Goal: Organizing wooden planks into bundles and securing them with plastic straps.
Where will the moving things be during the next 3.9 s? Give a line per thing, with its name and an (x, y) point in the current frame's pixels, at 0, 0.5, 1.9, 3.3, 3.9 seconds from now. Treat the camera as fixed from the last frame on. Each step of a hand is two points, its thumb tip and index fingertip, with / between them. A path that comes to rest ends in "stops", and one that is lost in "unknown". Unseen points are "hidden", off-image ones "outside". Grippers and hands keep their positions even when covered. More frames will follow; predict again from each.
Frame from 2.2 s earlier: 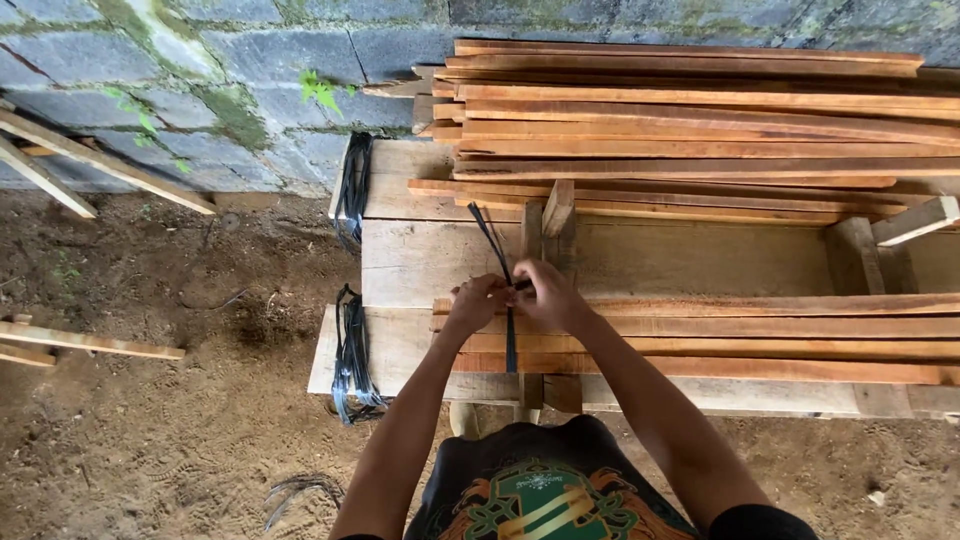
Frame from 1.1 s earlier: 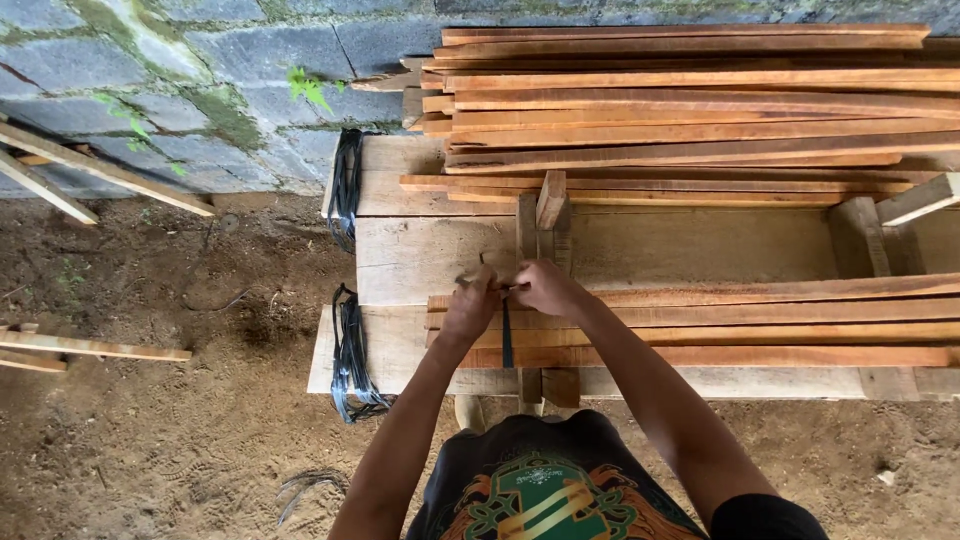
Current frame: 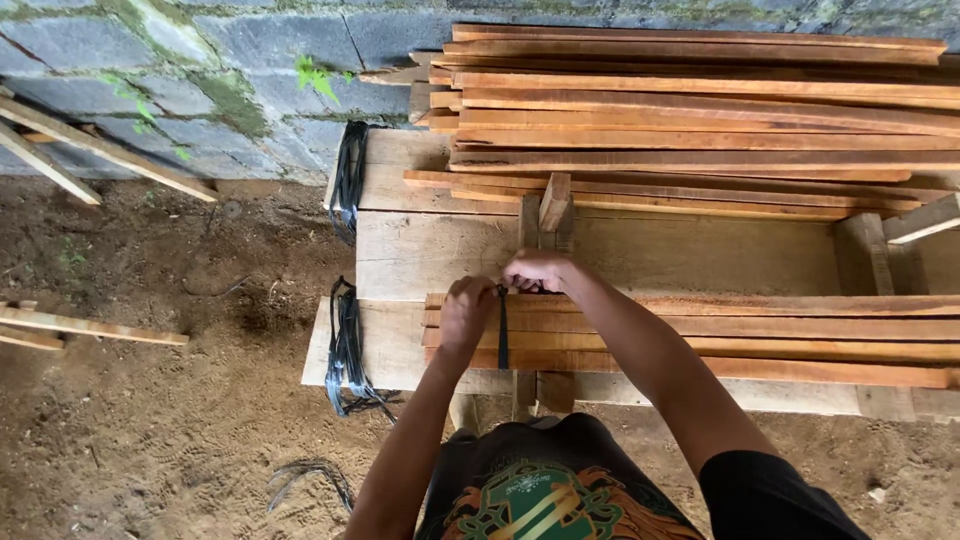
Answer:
black plastic strap: hidden hidden hidden (400, 331) (641, 410)
left hand: (494, 290)/(494, 286) (497, 289)/(488, 291) (470, 297)/(461, 287) (395, 327)/(384, 303) (596, 384)/(609, 386)
right hand: (502, 283)/(507, 282) (498, 267)/(509, 272) (449, 280)/(476, 300) (409, 359)/(410, 360) (688, 449)/(669, 378)

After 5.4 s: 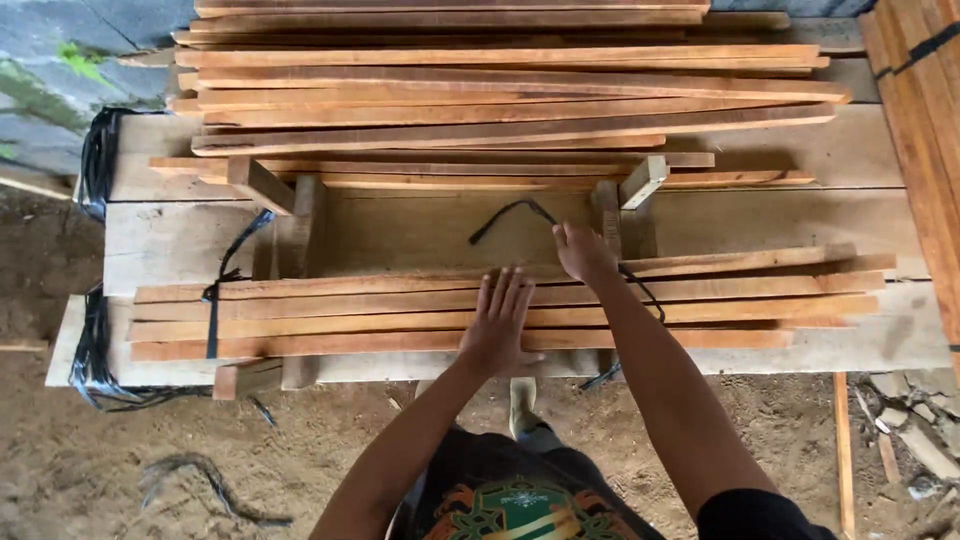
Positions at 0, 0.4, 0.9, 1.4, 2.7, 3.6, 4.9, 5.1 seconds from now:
bundle of wooden slats: (502, 310) (508, 304) (523, 311) stops
black plastic strap: (578, 240) (580, 242) (561, 255) (555, 263) (599, 253) (568, 260) (584, 301) (578, 300)
left hand: (537, 356)/(532, 278) (537, 349)/(530, 272) (544, 386)/(550, 359) (559, 336)/(548, 331) (587, 343)/(592, 322) (576, 255)/(574, 262) (583, 267)/(585, 280) (581, 261)/(588, 282)
right hand: (552, 225)/(561, 234) (554, 238)/(560, 242) (560, 250)/(563, 260) (556, 253)/(561, 250) (606, 231)/(599, 228) (585, 230)/(582, 225) (611, 273)/(600, 266) (604, 268)/(585, 263)

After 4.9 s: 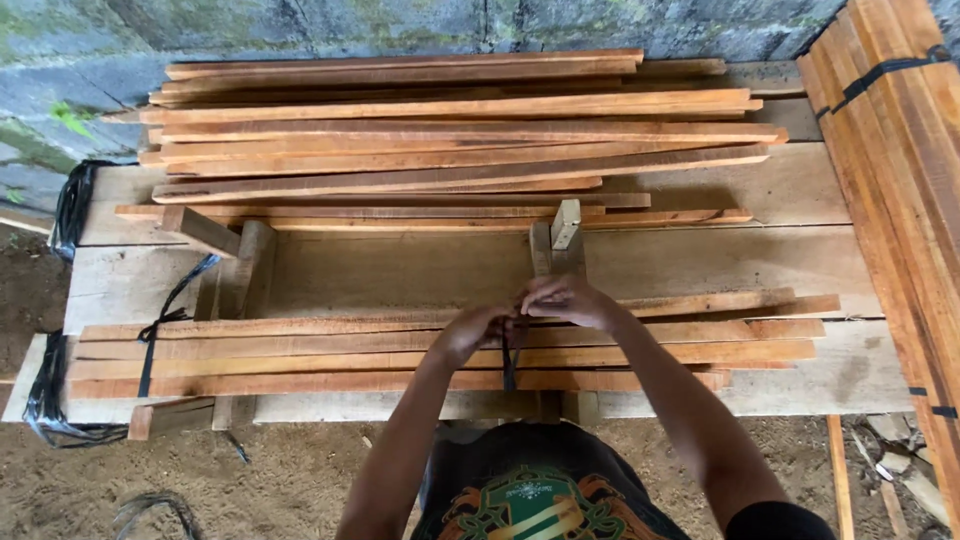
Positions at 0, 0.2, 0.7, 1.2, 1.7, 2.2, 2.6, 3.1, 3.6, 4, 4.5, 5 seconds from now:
black plastic strap: (509, 337) (505, 337) (503, 314) (516, 308) (515, 304) (518, 334) (511, 329) stops
left hand: (510, 305)/(516, 317) (508, 299)/(518, 319) (506, 286)/(511, 303) (509, 308)/(500, 329) (505, 309)/(512, 296) (513, 339)/(506, 326) (500, 313)/(508, 323) (500, 313)/(508, 341) (504, 305)/(511, 329) (499, 308)/(502, 316) (507, 311)/(509, 314) (492, 274)/(492, 289)
right hand: (530, 311)/(521, 304) (529, 306)/(510, 301) (526, 307)/(516, 304) (513, 246)/(513, 256) (497, 243)/(501, 256) (488, 262)/(495, 273) (496, 252)/(503, 271) (475, 260)/(489, 272) (479, 260)/(491, 272) (485, 254)/(492, 269) (503, 233)/(506, 249) (524, 322)/(517, 309)

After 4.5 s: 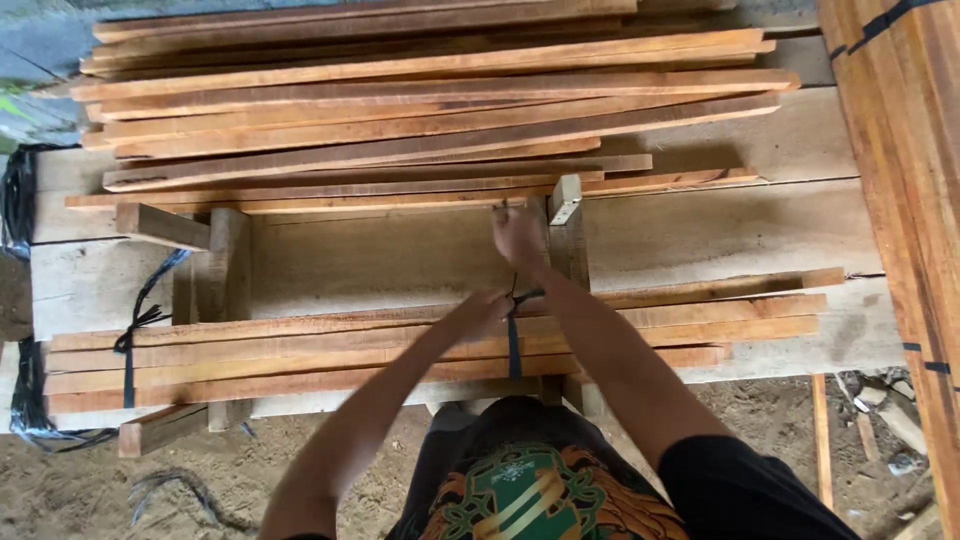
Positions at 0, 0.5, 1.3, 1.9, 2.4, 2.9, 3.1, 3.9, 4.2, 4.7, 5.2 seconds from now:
black plastic strap: (513, 310) (512, 319) (512, 324) (517, 321) (514, 317) (515, 321) (515, 320) (516, 322) (515, 315) (517, 319) (515, 336)
left hand: (508, 301)/(511, 301) (491, 262)/(492, 277) (512, 282)/(506, 306) (522, 303)/(512, 292) (516, 302)/(513, 294) (510, 300)/(509, 297) (513, 313)/(512, 300) (503, 303)/(485, 290) (504, 296)/(493, 288) (531, 317)/(501, 298) (512, 313)/(500, 311)
right hand: (500, 215)/(503, 232) (531, 324)/(521, 308) (526, 336)/(515, 315) (518, 263)/(526, 285) (509, 273)/(507, 260) (524, 307)/(515, 294) (523, 308)/(517, 297) (508, 303)/(540, 312) (515, 290)/(535, 297) (514, 289)/(522, 288) (497, 278)/(520, 290)

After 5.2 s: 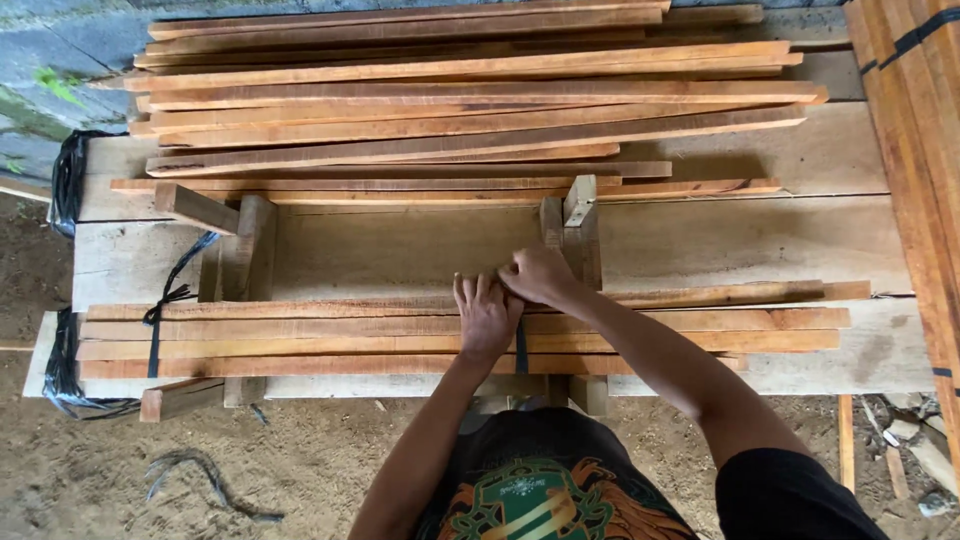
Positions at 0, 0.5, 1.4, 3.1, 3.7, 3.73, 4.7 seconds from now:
bundle of wooden slats: (465, 337) (465, 337) (422, 361) (420, 252) (433, 252) (435, 253) (421, 320)
black plastic strap: (154, 315) (154, 315) (140, 335) (105, 265) (146, 267) (145, 268) (134, 338)
black plastic strap: (521, 322) (519, 305) (495, 306) hidden (496, 277) (496, 275) hidden
left hand: (518, 298)/(506, 296) (520, 310)/(513, 314) (303, 361)/(286, 320) (287, 274)/(268, 242) (315, 273)/(302, 239) (314, 272)/(300, 238) (310, 319)/(292, 278)
right hand: (505, 266)/(527, 278) (496, 252)/(512, 252) (450, 361)/(477, 322) (481, 270)/(499, 232) (471, 267)/(481, 218) (472, 266)/(485, 222) (449, 320)/(471, 269)

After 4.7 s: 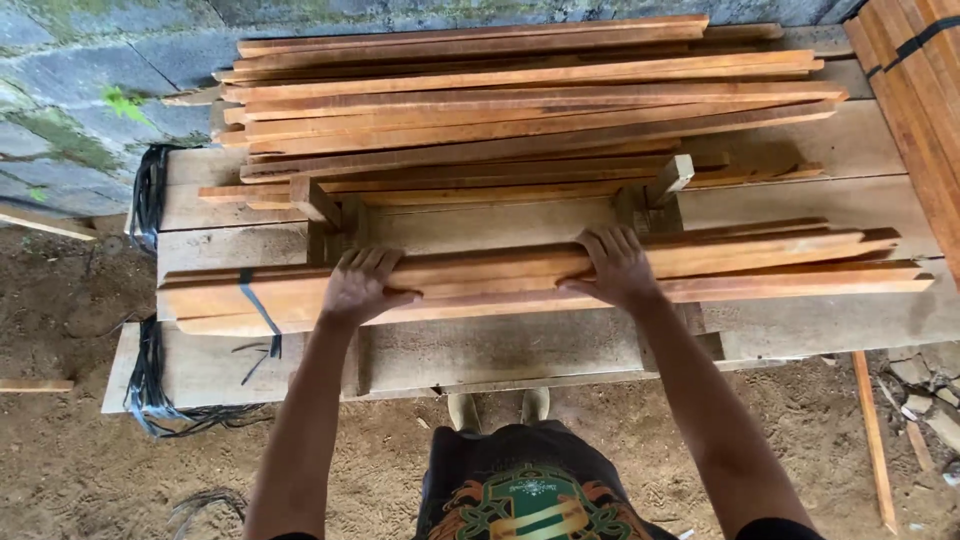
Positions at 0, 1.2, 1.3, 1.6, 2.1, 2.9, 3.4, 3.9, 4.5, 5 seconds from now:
bundle of wooden slats: (540, 279) (539, 250) (538, 253) (543, 258) (566, 280) (542, 264) (546, 255) (545, 243) (541, 278) (531, 261)
black plastic strap: (259, 307) (270, 276) (269, 278) (270, 292) (254, 316) (227, 287) (238, 271) (237, 259) (245, 296) (265, 262)
black plastic strap: hidden (607, 307) (605, 311) (607, 261) (649, 330) hidden hidden hidden (616, 299) (610, 226)
left hand: (414, 292)/(400, 252) (385, 262)/(376, 228) (386, 263)/(377, 228) (399, 305)/(413, 258) (377, 311)/(415, 269) (380, 300)/(373, 270) (392, 278)/(388, 250) (396, 279)/(384, 239) (394, 304)/(388, 251) (392, 279)/(385, 246)
right hand: (558, 282)/(577, 233) (570, 260)/(590, 215) (572, 273)/(590, 221) (595, 285)/(570, 236) (612, 299)/(584, 254) (608, 278)/(612, 246) (594, 271)/(605, 238) (596, 259)/(603, 230) (587, 287)/(594, 236) (571, 272)/(589, 228)

